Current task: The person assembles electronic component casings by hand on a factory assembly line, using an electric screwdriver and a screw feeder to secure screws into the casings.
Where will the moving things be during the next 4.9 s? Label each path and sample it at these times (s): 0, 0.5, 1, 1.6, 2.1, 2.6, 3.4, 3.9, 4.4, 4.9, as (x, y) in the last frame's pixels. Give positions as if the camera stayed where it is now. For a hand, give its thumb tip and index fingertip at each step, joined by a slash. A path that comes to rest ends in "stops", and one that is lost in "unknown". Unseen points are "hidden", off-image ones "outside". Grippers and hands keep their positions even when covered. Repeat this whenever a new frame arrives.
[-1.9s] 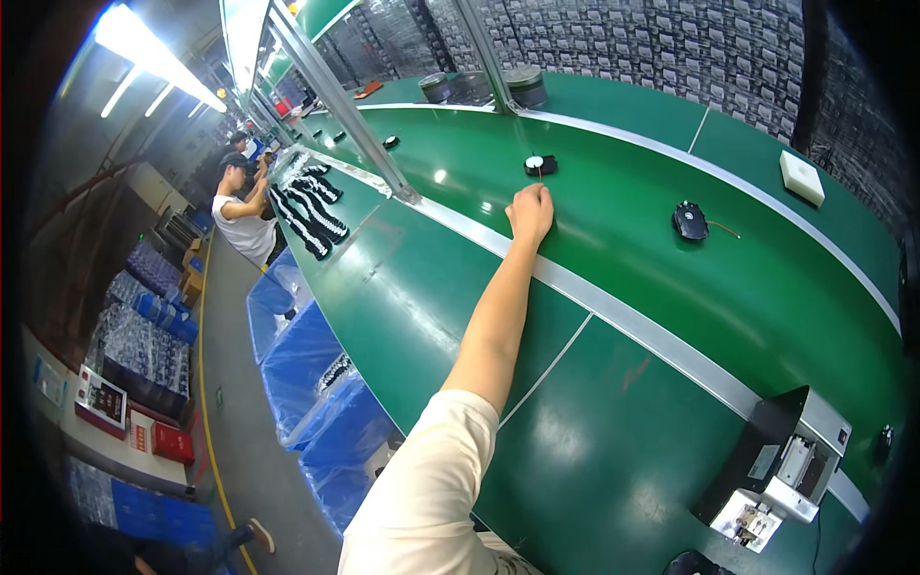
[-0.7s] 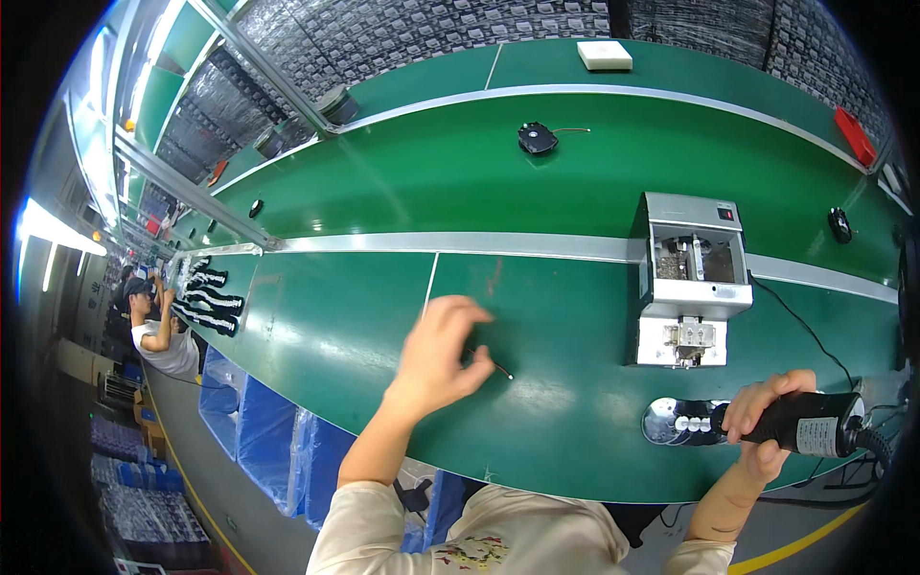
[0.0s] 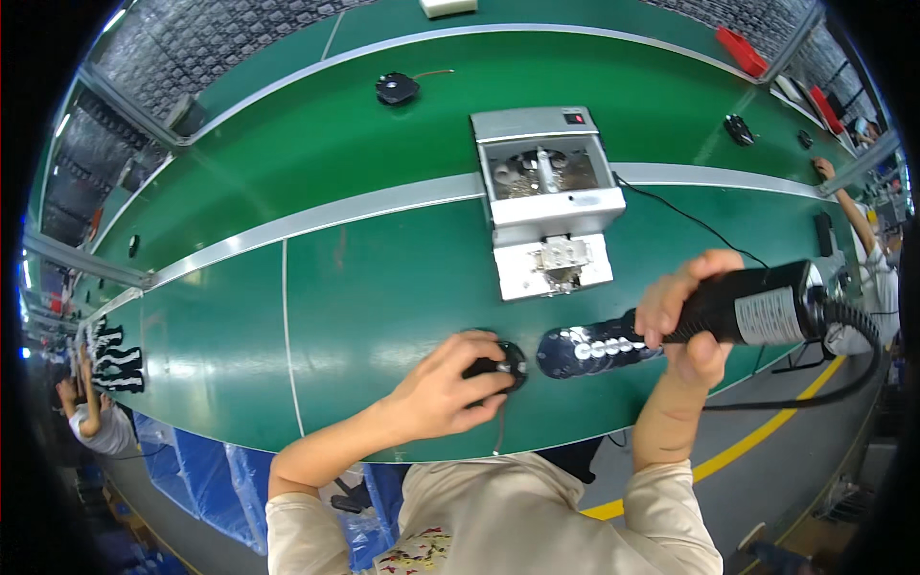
black electric screwdriver: (740, 306) (747, 311) (746, 313) (721, 243) (674, 208) (647, 330) (643, 332) (670, 221) (653, 369) (597, 428)
black round casing with wire: (499, 368) (554, 355) (558, 352) (553, 354) (524, 357) (522, 357) (522, 359) (525, 359) (532, 365) (533, 362)
left hand: (493, 394)/(501, 379) (551, 388)/(575, 374) (554, 387)/(577, 372) (556, 383)/(568, 374) (532, 389)/(549, 378) (531, 394)/(551, 378) (536, 391)/(544, 383) (539, 397)/(550, 379) (539, 397)/(546, 361) (540, 397)/(549, 357)
right hand: (703, 355)/(698, 253) (709, 355)/(702, 256) (701, 370)/(701, 258) (664, 262)/(681, 161) (630, 227)/(643, 155) (609, 359)/(646, 284) (608, 362)/(653, 287) (651, 225)/(663, 150) (620, 389)/(666, 326) (561, 431)/(591, 397)

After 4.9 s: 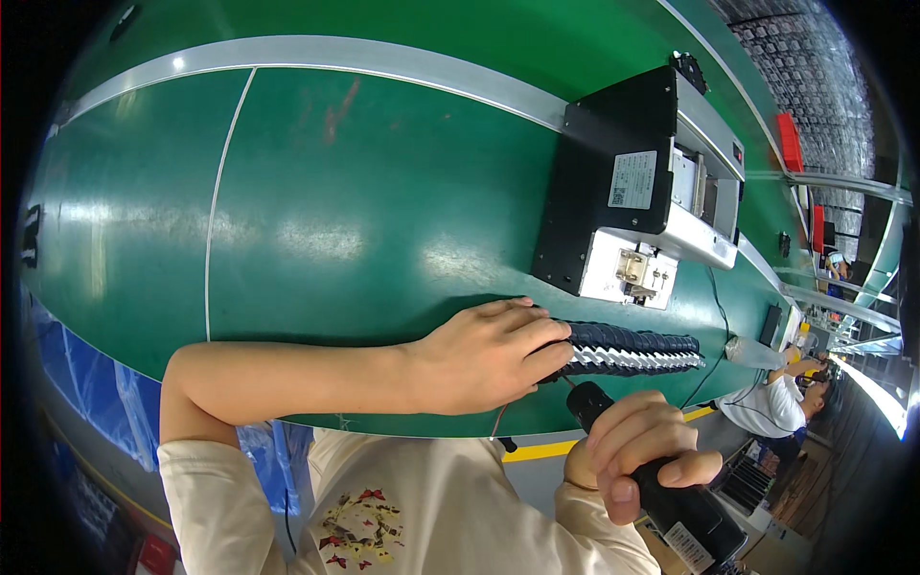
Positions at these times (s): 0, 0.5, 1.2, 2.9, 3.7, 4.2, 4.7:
black electric screwdriver: (668, 492) (678, 477) (780, 396) (751, 379) (764, 374) (774, 386) (785, 411)
black round casing with wire: (548, 356) (551, 361) (478, 156) outside stops
black round casing with wire: hidden hidden hidden (213, 48) (486, 324) (561, 359) (571, 364)
left hand: (527, 385)/(559, 351) (531, 389)/(562, 354) (453, 192)/(475, 107) (181, 35)/(195, 35) (442, 341)/(496, 283) (512, 372)/(560, 325) (522, 373)/(568, 331)
right hand: (613, 476)/(674, 463) (625, 475)/(687, 455) (761, 409)/(789, 342) (732, 403)/(741, 326) (716, 386)/(751, 307) (750, 417)/(757, 312) (759, 449)/(806, 338)

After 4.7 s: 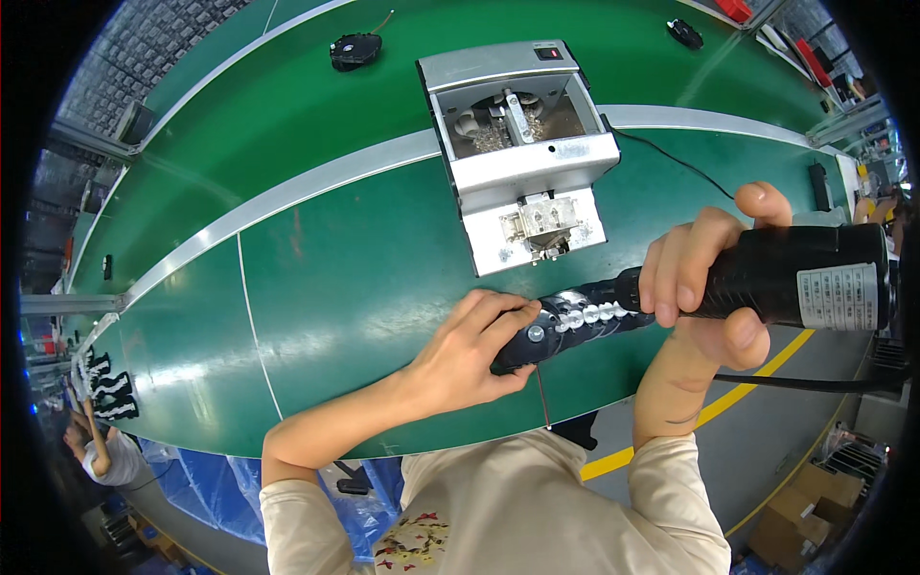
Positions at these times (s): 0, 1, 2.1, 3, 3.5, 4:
black electric screwdriver: (769, 276) (719, 178) (716, 277) (669, 354) (756, 313) (720, 173)
right hand: (752, 351)/(743, 160) (652, 204)/(648, 90) (663, 311)/(691, 198) (580, 364)/(618, 314) (728, 347)/(769, 223) (652, 194)/(660, 76)

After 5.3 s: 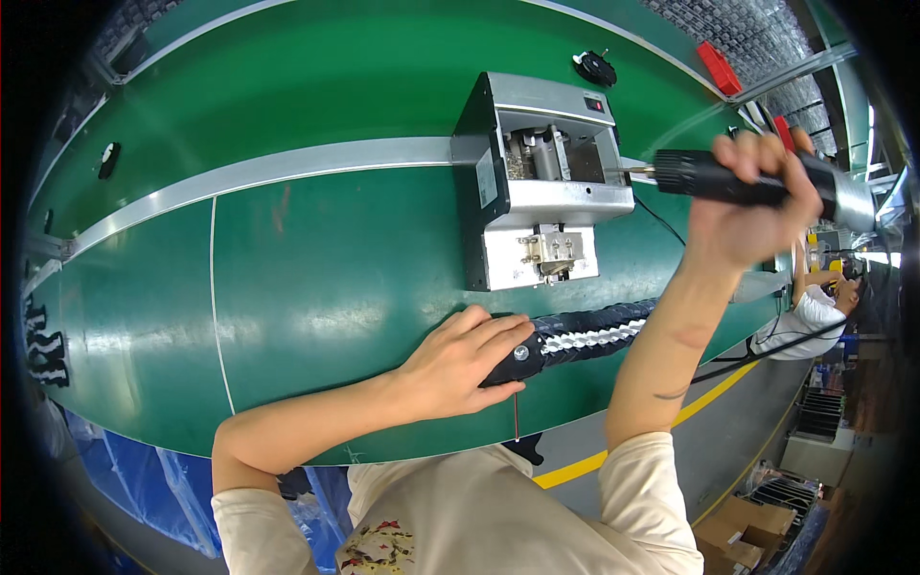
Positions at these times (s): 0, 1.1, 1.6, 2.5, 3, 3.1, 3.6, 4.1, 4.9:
black electric screwdriver: (769, 183) (711, 343) (678, 376) (652, 422) (761, 282) (761, 280) (754, 295) (744, 293) (749, 300)
black round casing with wire: (513, 355) (514, 357) (514, 358) (514, 356) (515, 357) (508, 382) (500, 53) stops
black round casing with wire: (108, 160) (108, 160) (108, 160) (108, 160) (108, 160) (108, 160) (108, 160) (196, 102) (388, 292)
left hand: (515, 385)/(528, 327) (515, 386)/(527, 325) (515, 386)/(529, 326) (512, 384)/(529, 325) (496, 380)/(517, 316) (463, 390)/(492, 318) (249, 160)/(227, 128) (199, 122)/(182, 130) (328, 319)/(326, 305)
right hand: (796, 164)/(793, 125) (673, 356)/(716, 284) (631, 383)/(670, 325) (569, 408)/(604, 383) (723, 286)/(749, 209) (712, 280)/(741, 211) (696, 288)/(731, 227) (692, 293)/(719, 230) (690, 302)/(720, 232)

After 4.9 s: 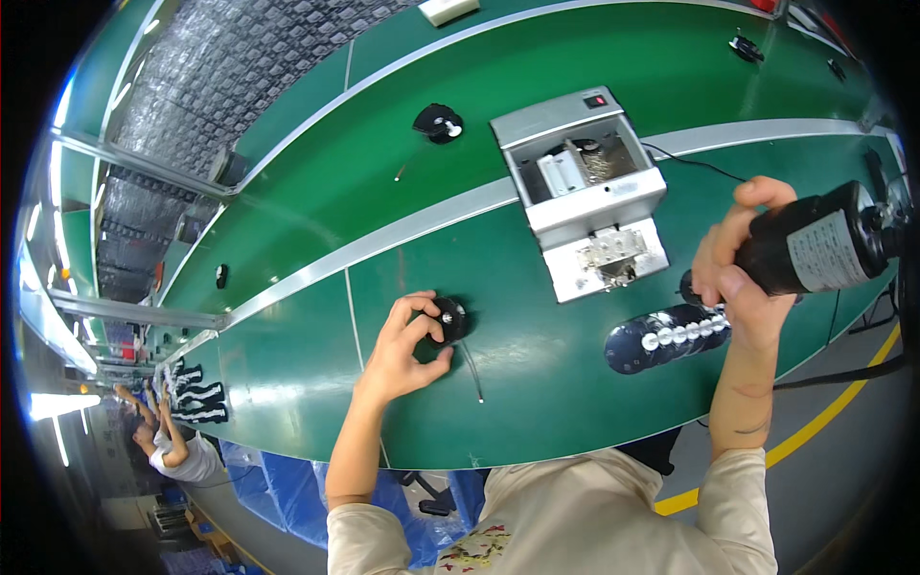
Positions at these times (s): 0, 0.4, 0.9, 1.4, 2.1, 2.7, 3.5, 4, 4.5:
black electric screwdriver: (798, 246) (788, 242) (792, 249) (782, 221) (719, 215) (672, 332) (719, 228) (712, 282) (677, 385)
black round casing with wire: (444, 321) (595, 353) (625, 347) (607, 349) (570, 353) (571, 356) (566, 358) stops
left hand: (444, 350)/(437, 339) (582, 386)/(599, 370) (607, 383)/(631, 364) (614, 378)/(627, 364) (591, 385)/(606, 373) stops
right hand: (721, 271)/(744, 176) (697, 274)/(715, 191) (697, 278)/(718, 191) (684, 255)/(707, 135) (637, 254)/(665, 167) (605, 354)/(645, 297) (680, 236)/(702, 130) (665, 293)/(702, 206) (608, 395)/(653, 350)

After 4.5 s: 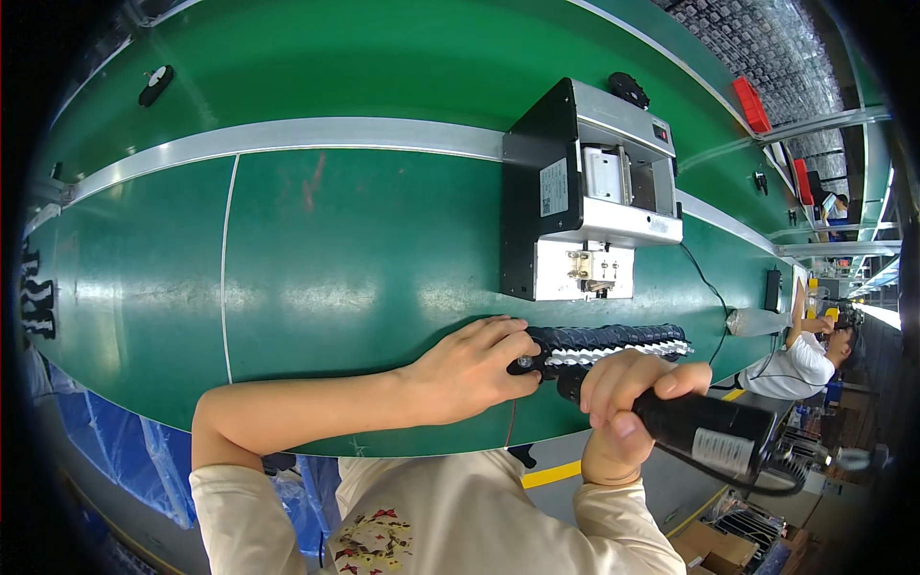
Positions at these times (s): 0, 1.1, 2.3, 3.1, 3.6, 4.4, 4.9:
black electric screwdriver: (687, 420) (756, 334) (732, 328) (761, 350) (761, 358) (779, 313) (756, 341)
black round casing with wire: (522, 358) (529, 398) (579, 58) stops
black round casing with wire: (155, 85) (155, 85) (236, 71) (451, 331) (589, 380) (567, 363) (559, 359)
left hand: (508, 388)/(532, 379) (474, 384)/(517, 362) (205, 72)/(206, 75) (392, 340)/(396, 328) (503, 389)/(539, 381) (508, 395)/(539, 379) (513, 393)/(542, 378)
right hand: (610, 417)/(664, 385) (748, 356)/(761, 263) (692, 339)/(725, 279) (732, 374)/(737, 290) (737, 384)/(738, 293) (765, 322)/(782, 232) (731, 353)/(748, 281)

